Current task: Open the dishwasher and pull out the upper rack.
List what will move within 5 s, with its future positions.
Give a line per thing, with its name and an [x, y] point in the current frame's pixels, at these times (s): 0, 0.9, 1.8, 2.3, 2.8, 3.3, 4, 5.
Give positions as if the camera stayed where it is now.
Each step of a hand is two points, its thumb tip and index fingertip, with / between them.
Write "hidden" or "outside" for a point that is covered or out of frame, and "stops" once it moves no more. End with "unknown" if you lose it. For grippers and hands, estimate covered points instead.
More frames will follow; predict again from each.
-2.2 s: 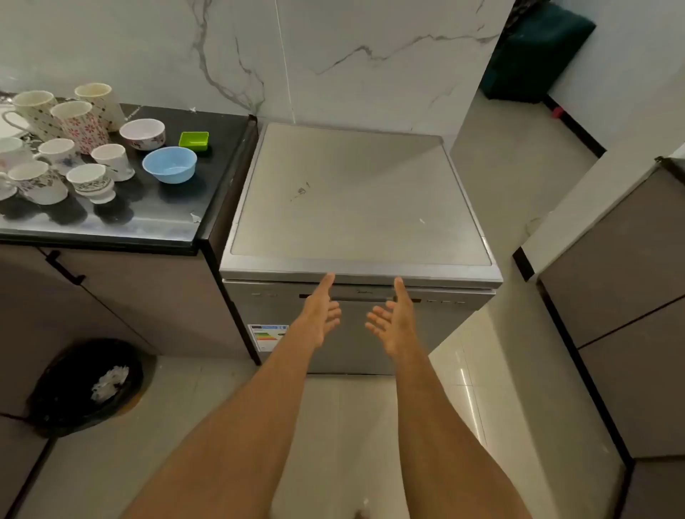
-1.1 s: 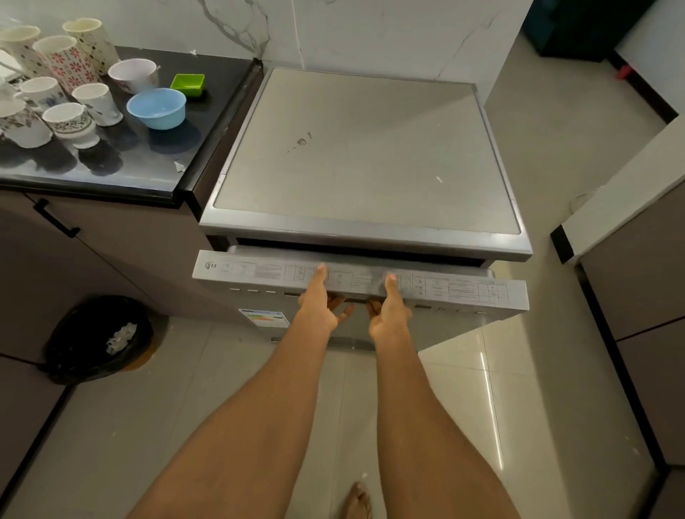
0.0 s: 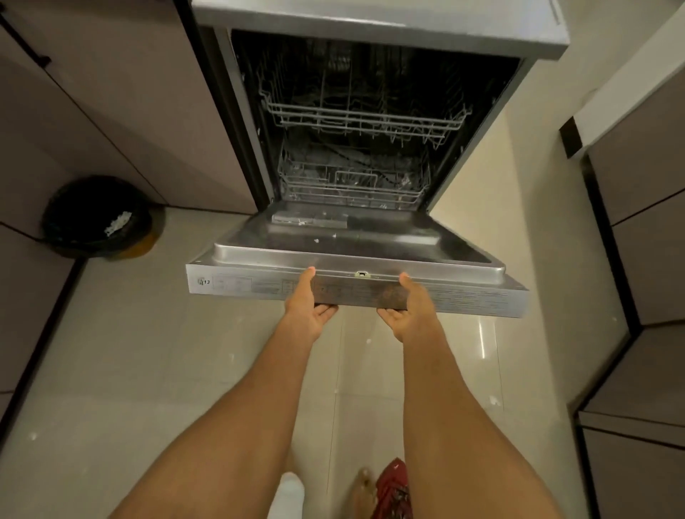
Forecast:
steel dishwasher door: [356, 244] [346, 302] [347, 302] [337, 304] stops
left hand: [318, 268]/[316, 286] [314, 395]/[313, 394] [314, 397]/[311, 398] [308, 388]/[307, 395] [314, 362]/[309, 368] [173, 315]/[172, 317] outside outside
right hand: [396, 276]/[408, 295] [367, 397]/[369, 400] [360, 399]/[366, 405] [358, 399]/[357, 400] [349, 373]/[353, 381] [228, 315]/[242, 333] outside outside

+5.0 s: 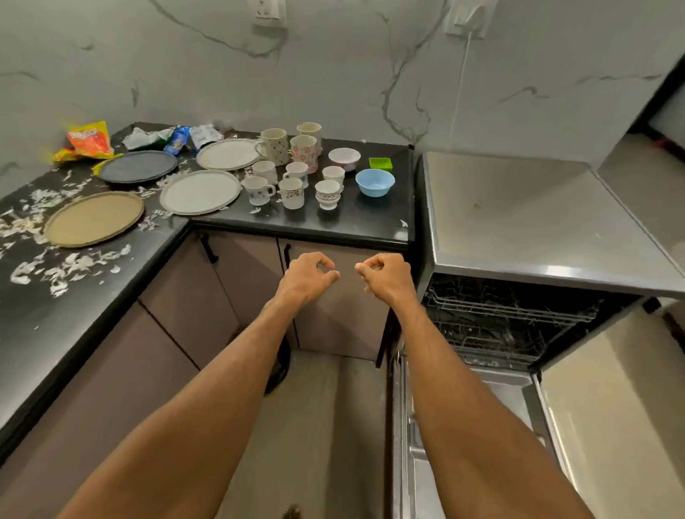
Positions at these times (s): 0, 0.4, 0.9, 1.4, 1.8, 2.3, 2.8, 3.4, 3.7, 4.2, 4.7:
upper wire dishwasher rack: [508, 300] [508, 300] [508, 300] [508, 300] [503, 313] [502, 328] [511, 346] [514, 367] [516, 374] [520, 377] [525, 393]
left hand: [340, 273]/[336, 269] [401, 285]/[400, 284] [479, 311]/[469, 318] [463, 296]/[463, 322] [459, 308]/[468, 325] [465, 361]/[473, 366] [461, 382]/[462, 384] [455, 417]/[457, 420] [460, 440]/[463, 437] [458, 448]/[460, 445] [461, 474]/[463, 469]
right hand: [353, 265]/[360, 273] [425, 284]/[425, 293] [501, 317]/[497, 325] [496, 303]/[498, 317] [493, 313]/[503, 324] [502, 369]/[512, 375] [513, 393]/[524, 397] [512, 429]/[523, 431] [518, 449]/[526, 453] [530, 464]/[534, 458] [534, 495]/[541, 492]

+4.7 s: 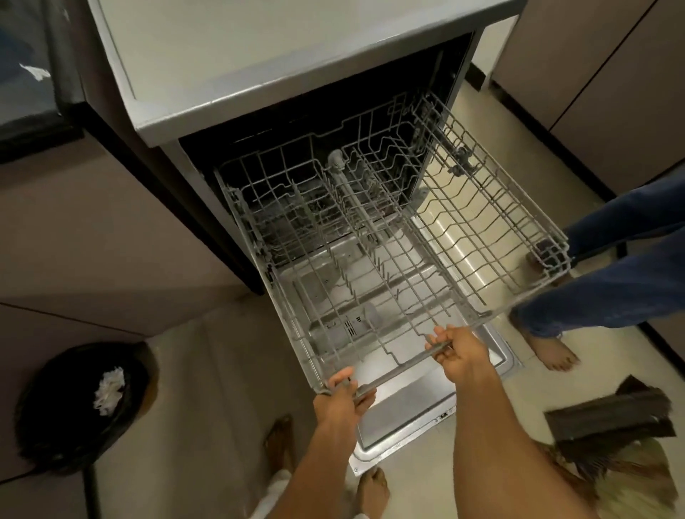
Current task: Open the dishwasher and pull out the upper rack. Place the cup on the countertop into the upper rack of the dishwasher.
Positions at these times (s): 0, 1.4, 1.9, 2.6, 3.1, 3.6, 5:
upper wire dishwasher rack: [385, 241] [398, 248] stops
left hand: [358, 387]/[358, 378] [241, 345]/[238, 332] outside outside outside outside outside/[1, 60]
right hand: [437, 344]/[442, 330] [333, 293]/[340, 288] [6, 170]/[25, 163] outside outside outside outside

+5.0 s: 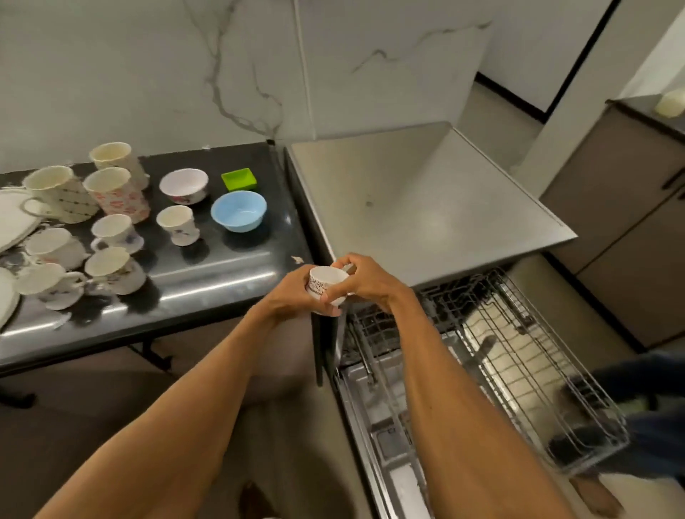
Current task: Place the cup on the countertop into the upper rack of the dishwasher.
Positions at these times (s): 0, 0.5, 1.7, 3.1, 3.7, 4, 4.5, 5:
footed white cup with patterned rim: [327, 286] [422, 339] [416, 318] stops
left hand: [340, 312]/[329, 278] [445, 361]/[414, 336] [419, 313]/[411, 310] [410, 313]/[406, 318] [409, 313]/[405, 316] [407, 313]/[406, 316] [403, 327]/[411, 331] [260, 321]/[260, 310]
right hand: [323, 301]/[333, 274] [431, 342]/[442, 339] [424, 315]/[425, 316] [420, 322]/[419, 317] [418, 318]/[424, 317] [429, 322]/[428, 319] [415, 334]/[409, 339] [273, 324]/[270, 316]

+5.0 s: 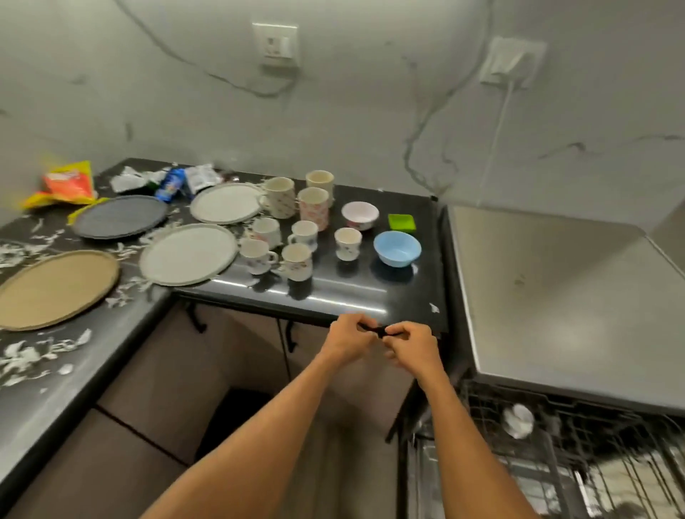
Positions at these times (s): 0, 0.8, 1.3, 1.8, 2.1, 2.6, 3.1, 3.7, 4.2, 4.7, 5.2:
small floral mug: [296, 261] [287, 258] [296, 254] [378, 284] [460, 344] [552, 444] [532, 445] [517, 445] [514, 445] [512, 447] [523, 457]
left hand: [374, 335]/[376, 327] [285, 275]/[272, 254] [291, 271]/[284, 244] [375, 308]/[367, 274] [466, 377]/[454, 338] [572, 471]/[547, 441] [551, 431]/[537, 438] [522, 433]/[514, 432] [519, 433]/[513, 430] [508, 432]/[513, 426] [517, 443]/[524, 445]
right hand: [383, 343]/[383, 335] [283, 272]/[300, 248] [285, 264]/[296, 245] [359, 295]/[381, 280] [460, 362]/[473, 349] [574, 455]/[581, 460] [543, 448]/[550, 448] [528, 442]/[529, 446] [525, 439]/[528, 448] [517, 439]/[519, 457] [517, 461]/[522, 459]

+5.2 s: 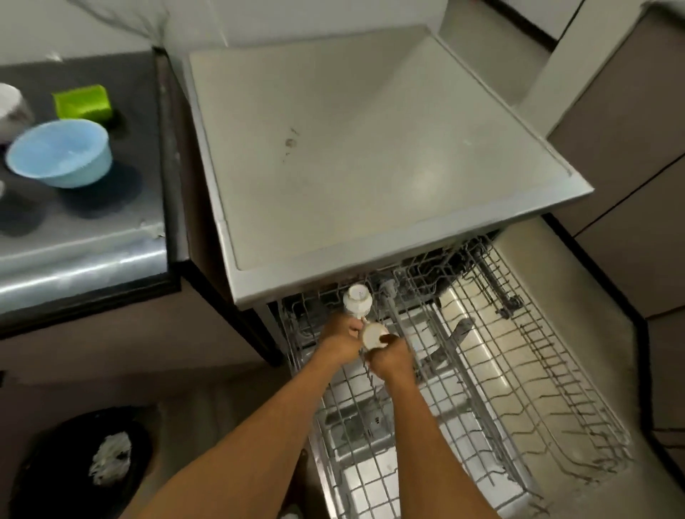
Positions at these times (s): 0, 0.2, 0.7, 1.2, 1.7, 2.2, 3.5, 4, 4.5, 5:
white teacup with blue flower: outside outside outside outside outside outside [81, 314] [334, 356] [383, 370] [385, 365]
left hand: [356, 336]/[365, 333] [340, 352]/[348, 340] [187, 377]/[181, 345] outside outside outside outside/[4, 322] [333, 384]/[323, 390] [376, 377]/[375, 375] [389, 362]/[387, 355]
right hand: [363, 352]/[368, 346] [355, 367]/[365, 356] [197, 386]/[223, 357] outside outside outside [6, 382]/[40, 313] [317, 388]/[352, 377] [376, 385]/[394, 370] [392, 367]/[398, 368]

